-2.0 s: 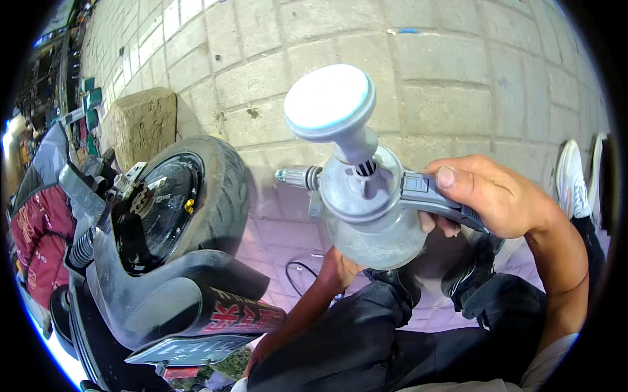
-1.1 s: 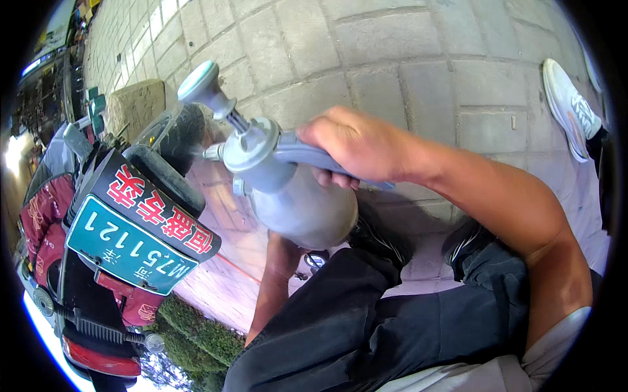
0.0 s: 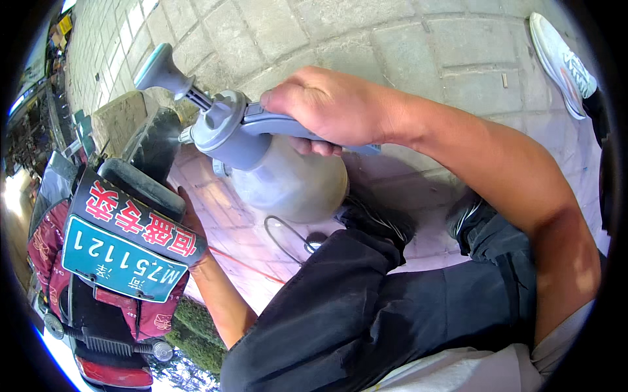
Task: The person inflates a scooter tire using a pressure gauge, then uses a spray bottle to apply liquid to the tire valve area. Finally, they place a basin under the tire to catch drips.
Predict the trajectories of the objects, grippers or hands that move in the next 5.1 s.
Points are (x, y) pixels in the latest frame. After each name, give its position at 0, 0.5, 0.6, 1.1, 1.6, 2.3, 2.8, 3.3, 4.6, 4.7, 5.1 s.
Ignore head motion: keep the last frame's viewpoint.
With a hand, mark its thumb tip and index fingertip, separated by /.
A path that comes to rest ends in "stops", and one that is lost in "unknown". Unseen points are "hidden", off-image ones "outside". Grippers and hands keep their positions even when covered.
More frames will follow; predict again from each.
gray pump spray bottle: (267, 162) (266, 158) (263, 160) (264, 160) (261, 160) (249, 163) stops
left hand: (149, 224)/(148, 192) (152, 210)/(155, 177) (152, 219)/(152, 190) (153, 208)/(160, 174) (156, 208)/(158, 178) (265, 185)/(277, 180) (209, 193)/(214, 177) (158, 204)/(161, 178) (162, 201)/(165, 175) (196, 181)/(180, 166) (157, 206)/(161, 183)
right hand: (273, 104)/(295, 138) (265, 107)/(303, 141) (263, 110)/(302, 142) (268, 106)/(300, 142) (259, 105)/(274, 139) (242, 101)/(263, 143) (236, 106)/(259, 142) (245, 107)/(265, 142) (250, 115)/(280, 151) (244, 120)/(274, 154) (250, 117)/(277, 153)

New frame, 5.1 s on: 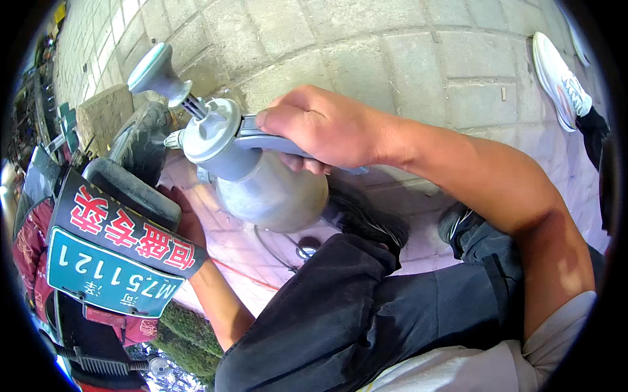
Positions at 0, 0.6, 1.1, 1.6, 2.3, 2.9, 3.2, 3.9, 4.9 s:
gray pump spray bottle: (251, 171) (249, 177) (251, 174) (252, 174) (267, 184) (284, 194) (271, 191) (283, 192) (275, 179)
left hand: (144, 213)/(147, 187) (190, 193)/(175, 172) (148, 211)/(151, 189) (144, 228)/(142, 196) (142, 229)/(143, 195) (257, 195)/(269, 192) (257, 194)/(267, 190) (256, 198)/(264, 196) (243, 193)/(251, 184)
right hand: (261, 119)/(286, 160) (251, 131)/(281, 167) (258, 127)/(288, 162) (257, 127)/(284, 163) (258, 138)/(296, 177) (254, 128)/(295, 170) (266, 115)/(295, 168) (290, 134)/(305, 178) (269, 124)/(289, 168)

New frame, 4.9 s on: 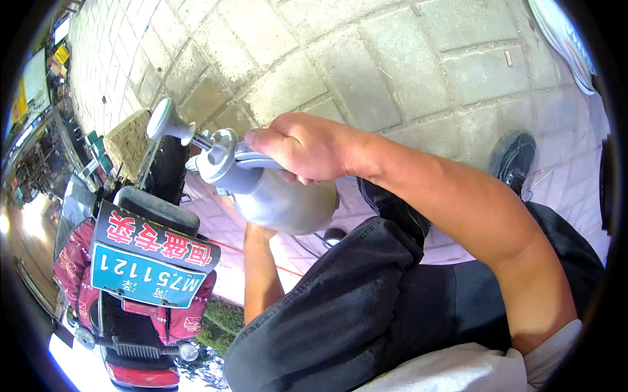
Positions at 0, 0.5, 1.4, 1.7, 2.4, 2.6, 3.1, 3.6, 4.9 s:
left hand: (265, 192)/(273, 183) (174, 208)/(176, 183) (168, 220)/(167, 192) (178, 201)/(175, 182) (176, 209)/(170, 191) (199, 194)/(182, 181) (171, 220)/(170, 194) (170, 231)/(169, 203) (171, 225)/(169, 201)
right hand: (249, 139)/(280, 172) (255, 142)/(285, 173) (265, 149)/(287, 176) (260, 153)/(282, 174) (256, 158)/(283, 177) (256, 152)/(279, 170) (240, 153)/(263, 170) (245, 157)/(266, 173) (249, 159)/(270, 177)

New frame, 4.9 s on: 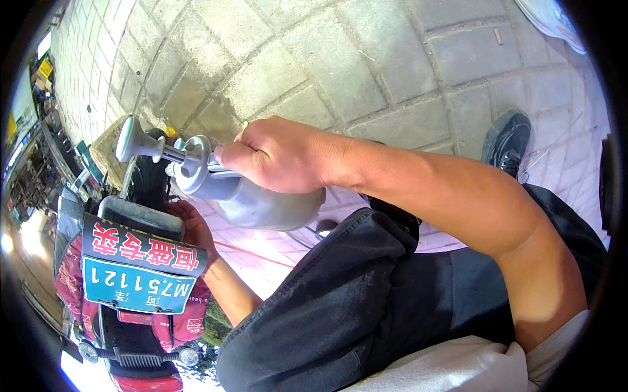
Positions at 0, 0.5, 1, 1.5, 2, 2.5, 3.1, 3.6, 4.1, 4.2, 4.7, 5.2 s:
black scooter rear wheel: (146, 182) (146, 180) (146, 182) (146, 182) (146, 182) (145, 181) (146, 180) (146, 182) (146, 183) (145, 182) (143, 199) (143, 199)
left hand: (160, 229)/(157, 205) (160, 224)/(159, 198) (162, 214)/(161, 190) (162, 212)/(160, 187) (163, 212)/(162, 188) (163, 224)/(161, 200) (162, 225)/(161, 204) (165, 221)/(162, 199) (163, 217)/(161, 193) (164, 226)/(158, 199) (242, 189)/(250, 182) (278, 176)/(283, 170)
right hand: (225, 157)/(250, 174) (234, 155)/(255, 171) (230, 157)/(257, 170) (227, 158)/(253, 172) (220, 159)/(248, 173) (220, 160)/(246, 173) (224, 157)/(252, 171) (228, 156)/(255, 169) (226, 158)/(251, 170) (223, 160)/(249, 170) (262, 202)/(265, 177) unknown

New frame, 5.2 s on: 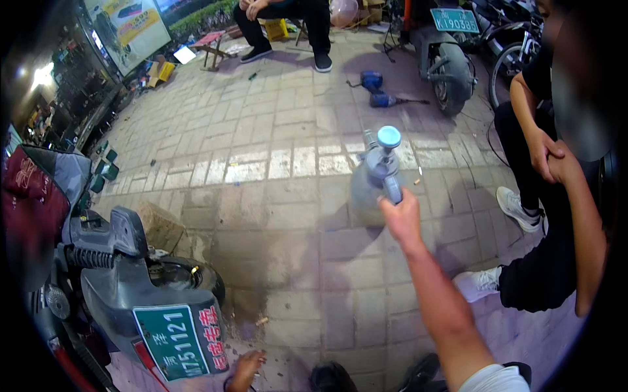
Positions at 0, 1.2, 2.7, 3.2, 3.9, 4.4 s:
gray pump spray bottle: (376, 184) (430, 160) (430, 160) (430, 160) hidden hidden
folding stool with red woven seat: (209, 44) (209, 44) (211, 42) (175, 57) (189, 42) (189, 42)
left hand: (260, 355)/(263, 354) (136, 151)/(128, 165) (119, 89)/(117, 99) (140, 72)/(141, 76) (210, 30)/(210, 34) (227, 25)/(227, 28)
right hand: (384, 198)/(392, 199) (357, 44)/(382, 64) (226, 43)/(234, 43) (182, 62)/(183, 64) (241, 29)/(243, 32) (281, 8)/(285, 7)

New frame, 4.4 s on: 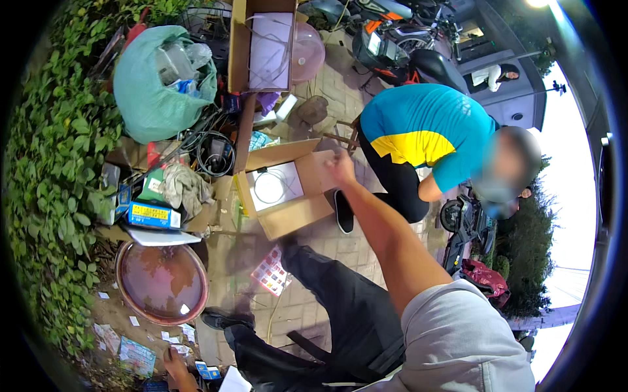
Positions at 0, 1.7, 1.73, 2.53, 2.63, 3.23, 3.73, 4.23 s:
round reddish basin: (162, 280) (162, 280) (162, 280) (160, 281) (160, 280) (167, 287) (206, 315) (320, 327)
small weathered wood block: (312, 110) (237, 277) (239, 276) (223, 255) (224, 256) (223, 255) (273, 285) (361, 313)
left hand: (172, 350)/(171, 348) (139, 335)/(138, 336) (136, 331)/(136, 332) (108, 284)/(113, 285) (108, 283)/(113, 284) (114, 295)/(117, 299) (135, 312)/(137, 314) (254, 310)/(240, 313)
right hand: (323, 162)/(336, 152) (237, 279)/(247, 268) (238, 276)/(248, 266) (215, 260)/(218, 266) (214, 259)/(218, 265) (221, 263)/(219, 268) (273, 295)/(265, 299) (358, 321)/(349, 325)

